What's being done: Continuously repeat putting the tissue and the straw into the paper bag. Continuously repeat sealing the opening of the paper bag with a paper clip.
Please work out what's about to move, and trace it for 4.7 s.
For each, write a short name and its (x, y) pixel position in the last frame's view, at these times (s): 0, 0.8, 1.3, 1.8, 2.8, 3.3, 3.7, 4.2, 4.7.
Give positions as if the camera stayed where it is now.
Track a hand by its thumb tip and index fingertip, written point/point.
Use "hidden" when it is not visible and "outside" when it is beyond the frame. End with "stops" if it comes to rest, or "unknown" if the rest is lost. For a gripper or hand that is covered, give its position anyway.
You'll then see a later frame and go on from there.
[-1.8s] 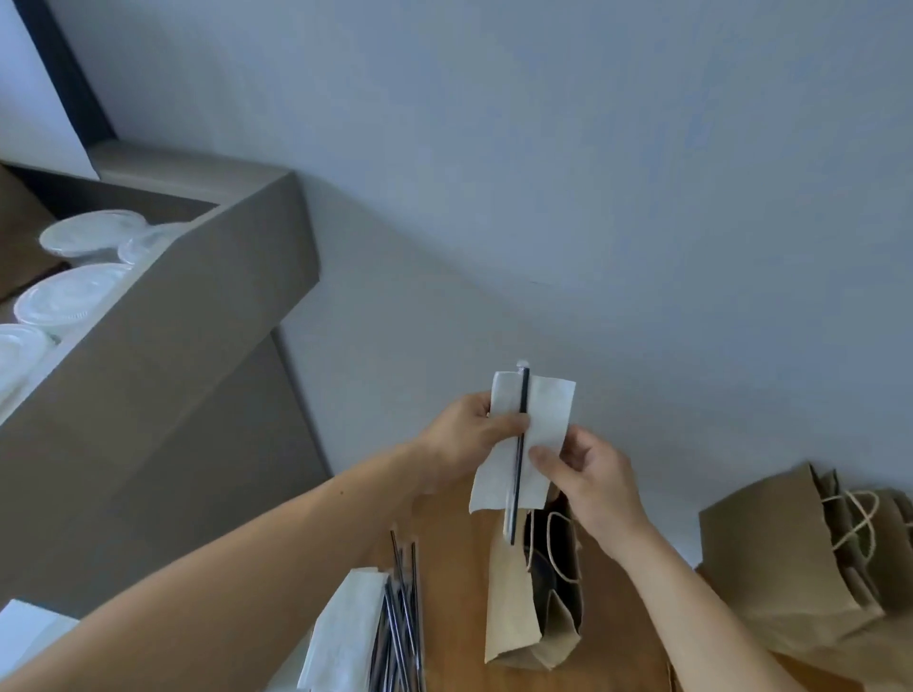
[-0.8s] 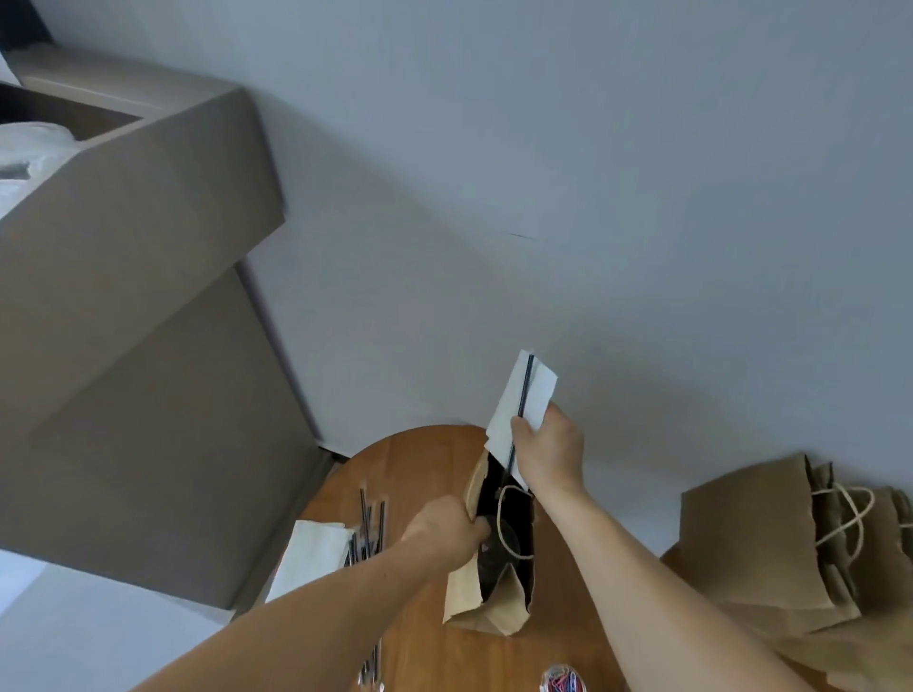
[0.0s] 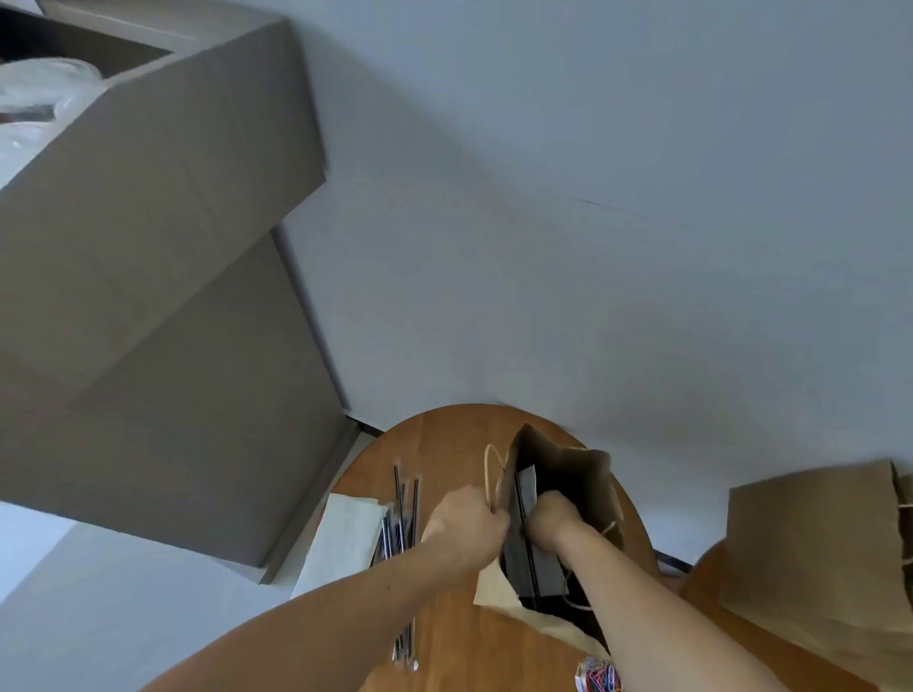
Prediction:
brown paper bag: (549, 542) (544, 550) (545, 532) (562, 551) (578, 554) stops
left hand: (499, 508)/(496, 528) (513, 508)/(506, 518) (576, 588)/(556, 546) (540, 520)/(543, 541) (551, 509)/(554, 518) (547, 514)/(551, 518) stops
right hand: (534, 518)/(526, 521) (549, 466)/(547, 465) (587, 489)/(561, 518) (612, 523)/(607, 462) (619, 649)/(612, 651) (610, 677)/outside (608, 683)/outside (606, 677)/outside (605, 691)/(603, 677)

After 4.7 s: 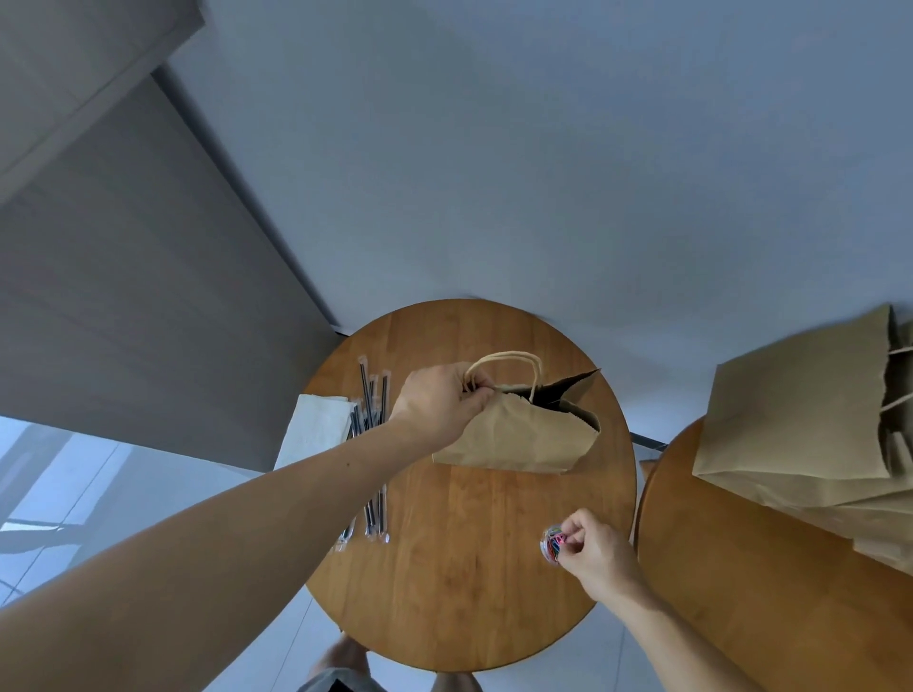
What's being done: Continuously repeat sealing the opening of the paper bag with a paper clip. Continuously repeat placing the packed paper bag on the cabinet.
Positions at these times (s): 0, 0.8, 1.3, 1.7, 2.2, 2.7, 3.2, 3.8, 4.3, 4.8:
brown paper bag: (518, 428) (510, 434) (506, 433) (509, 430) (509, 430) (515, 433) (504, 431) (510, 419) (470, 355) (182, 117)
red paper clip: (562, 541) (507, 385) (501, 380) (497, 365) (496, 371) (494, 376) (492, 383) (496, 379) (382, 306) hidden
left hand: (485, 387)/(491, 393) (490, 380)/(494, 388) (481, 382)/(485, 379) (481, 367)/(489, 370) (479, 366)/(488, 373) (484, 372)/(491, 378) (486, 379)/(482, 378) (431, 395)/(433, 401) (301, 341)/(312, 343) unknown
right hand: (562, 550)/(560, 539) (522, 383)/(514, 381) (507, 381)/(506, 379) (500, 359)/(493, 350) (499, 364)/(490, 360) (491, 380)/(496, 381) (509, 376)/(507, 371) (573, 399)/(573, 397) (518, 322)/(525, 332) unknown

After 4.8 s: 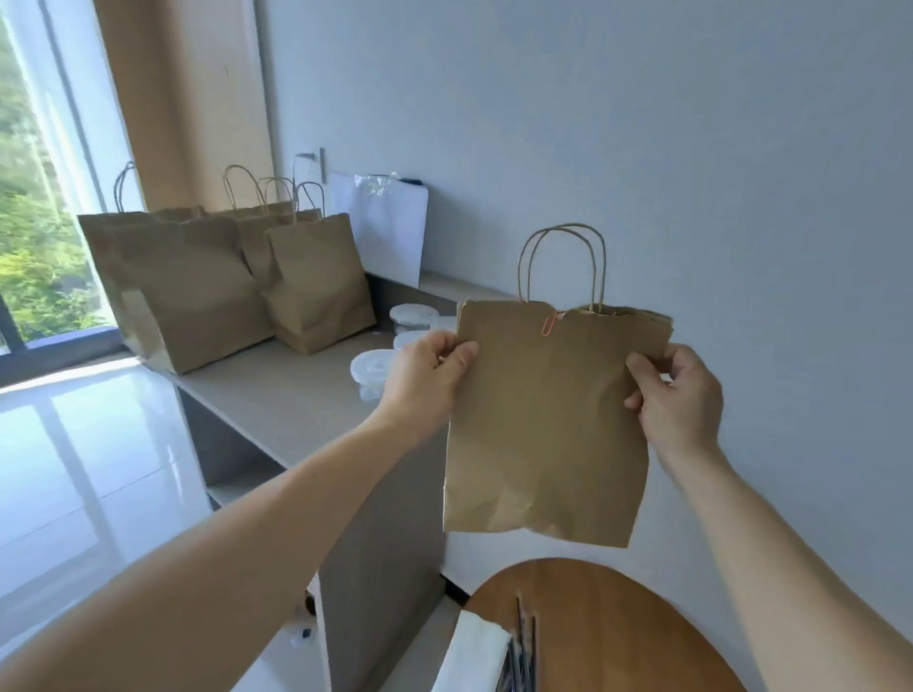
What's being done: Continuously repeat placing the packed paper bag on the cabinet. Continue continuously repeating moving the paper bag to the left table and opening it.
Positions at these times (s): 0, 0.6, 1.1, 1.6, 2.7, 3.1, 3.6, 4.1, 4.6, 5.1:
brown paper bag: (549, 421) (354, 266) (258, 324) (260, 341) (262, 312) stops
red paper clip: (548, 324) (296, 134) (189, 219) (183, 234) (209, 241) hidden hidden hidden hidden hidden
brown paper bag: outside outside outside outside outside outside outside outside outside (795, 649)
left hand: (470, 346)/(473, 360) (229, 161)/(234, 180) (142, 249)/(140, 263) (155, 268)/(140, 276) (348, 308)/(347, 278) (566, 380)/(569, 340) (811, 572)/(818, 531) outside (909, 675)/(882, 636) (785, 607)/(765, 577)
right hand: (635, 353)/(639, 361) (396, 171)/(399, 174) (274, 244)/(270, 243) (269, 242)/(254, 236) (369, 307)/(388, 284) (602, 401)/(623, 381) (868, 633)/(901, 628) outside outside (850, 649)/(865, 666)

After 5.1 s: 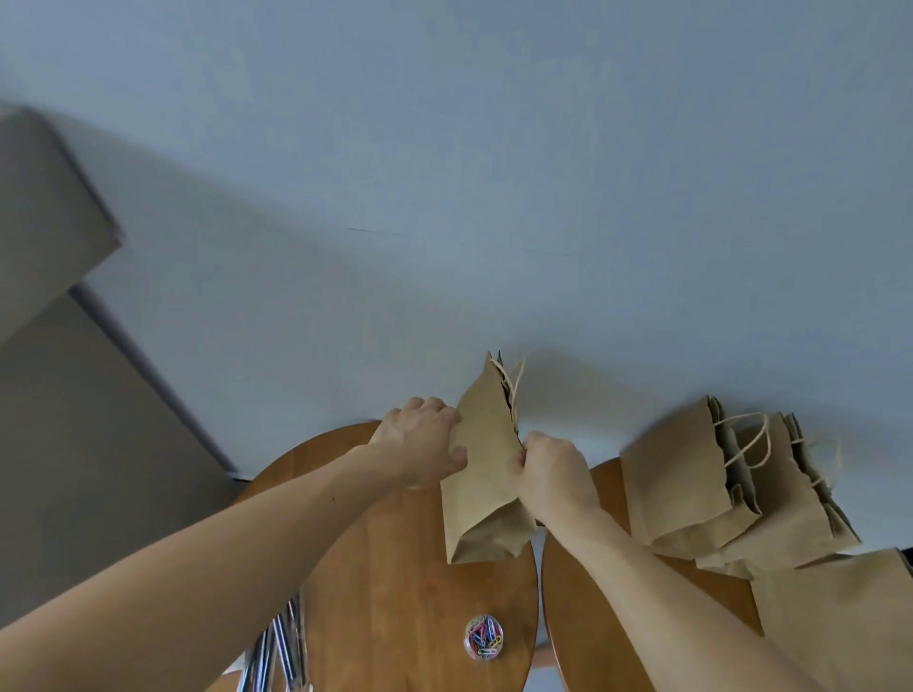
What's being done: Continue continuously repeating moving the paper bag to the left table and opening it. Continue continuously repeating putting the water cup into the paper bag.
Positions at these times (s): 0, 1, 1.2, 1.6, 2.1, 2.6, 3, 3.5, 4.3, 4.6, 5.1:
brown paper bag: (485, 468) (344, 539) (358, 535) (390, 525) (376, 545) (315, 568) stops
left hand: (465, 443)/(457, 411) (369, 560)/(362, 505) (393, 553)/(373, 512) (328, 521)/(320, 532) (365, 542)/(333, 538) (320, 467)/(306, 424) (105, 317)/(85, 262) outside outside outside outside
right hand: (522, 454)/(530, 467) (375, 539)/(398, 523) (395, 539)/(405, 527) (458, 529)/(469, 522) (408, 548)/(441, 515) (434, 458)/(438, 413) (213, 313)/(212, 272) outside outside outside outside

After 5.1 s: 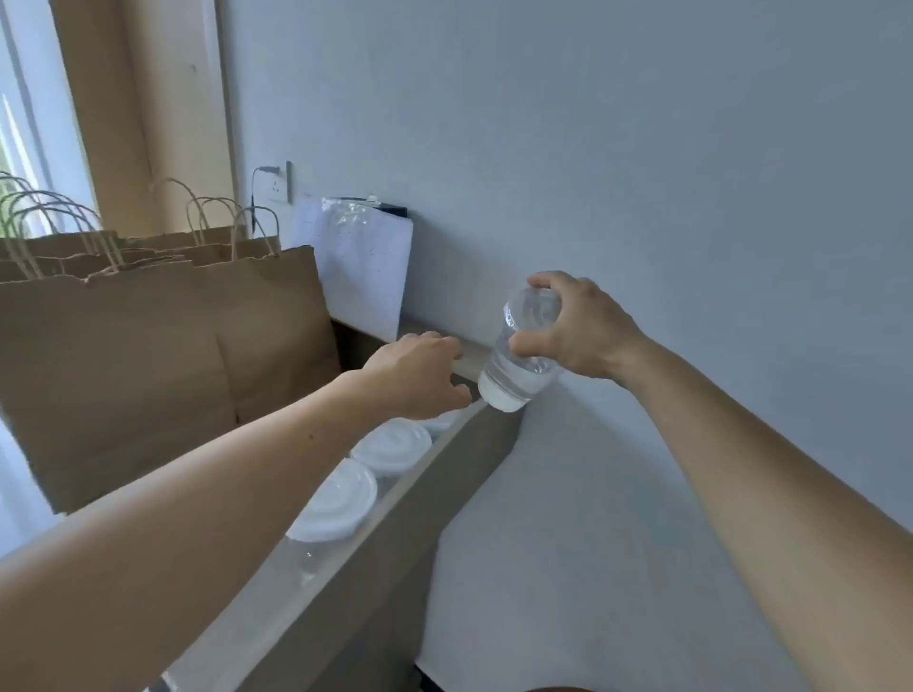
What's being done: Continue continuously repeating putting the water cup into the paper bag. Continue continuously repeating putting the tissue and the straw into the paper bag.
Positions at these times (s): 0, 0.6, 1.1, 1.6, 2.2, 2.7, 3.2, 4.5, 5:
clear lidded water cup: (522, 351) outside outside outside outside outside outside outside outside
left hand: (469, 386)/(461, 353) outside/(733, 652) outside outside outside outside outside outside outside
right hand: (508, 340)/(528, 279) outside/(839, 616) outside outside outside outside outside outside outside

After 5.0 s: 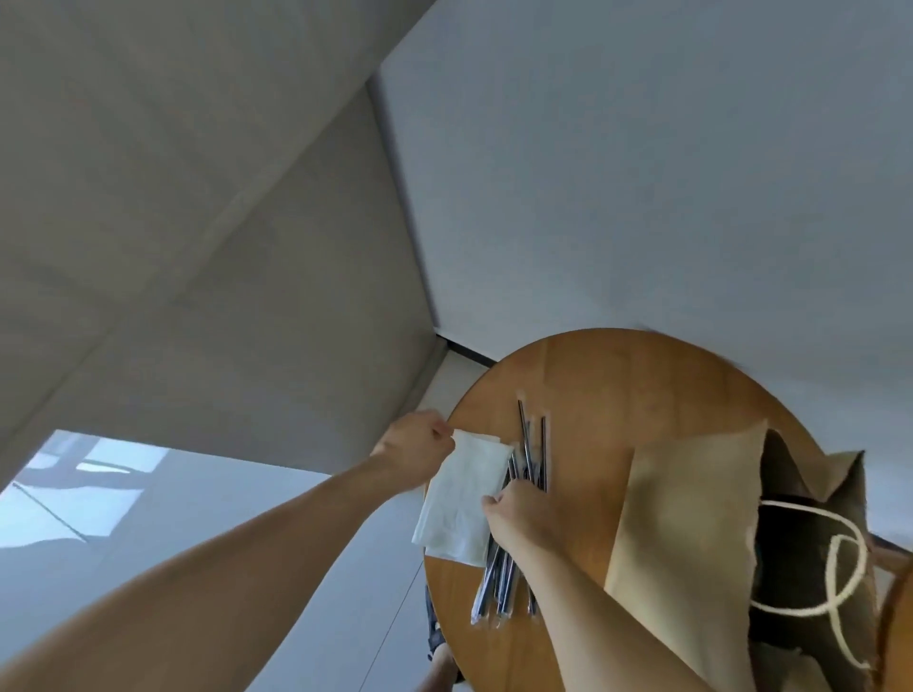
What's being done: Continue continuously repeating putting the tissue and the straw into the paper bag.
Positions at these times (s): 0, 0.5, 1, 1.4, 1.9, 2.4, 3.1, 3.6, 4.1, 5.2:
brown paper bag: (735, 564) (735, 564) (735, 564) (735, 564) (735, 564) (735, 564) (735, 564) (735, 564) (725, 581) (753, 563)
white tissue: (462, 497) (462, 495) (465, 492) (492, 466) (475, 457) (511, 424) (786, 365) outside (874, 404) (706, 579)
wrapped black straw: (545, 464) (545, 464) (545, 464) (545, 486) (546, 514) (551, 432) (683, 344) (835, 398) (770, 381) (678, 550)
left hand: (447, 435)/(454, 435) (449, 444)/(457, 437) (446, 447)/(451, 435) (488, 438)/(482, 445) (467, 441)/(471, 435) (500, 417)/(514, 411) (793, 327)/(785, 324) (889, 417)/(867, 392) (749, 556)/(720, 560) (683, 548)/(677, 573)
right hand: (487, 497)/(498, 520) (491, 484)/(500, 507) (485, 484)/(494, 493) (512, 453)/(522, 443) (541, 507)/(551, 498) (548, 452)/(546, 455) (801, 370)/(830, 338) outside (868, 415)/(869, 408) (706, 536)/(711, 541)

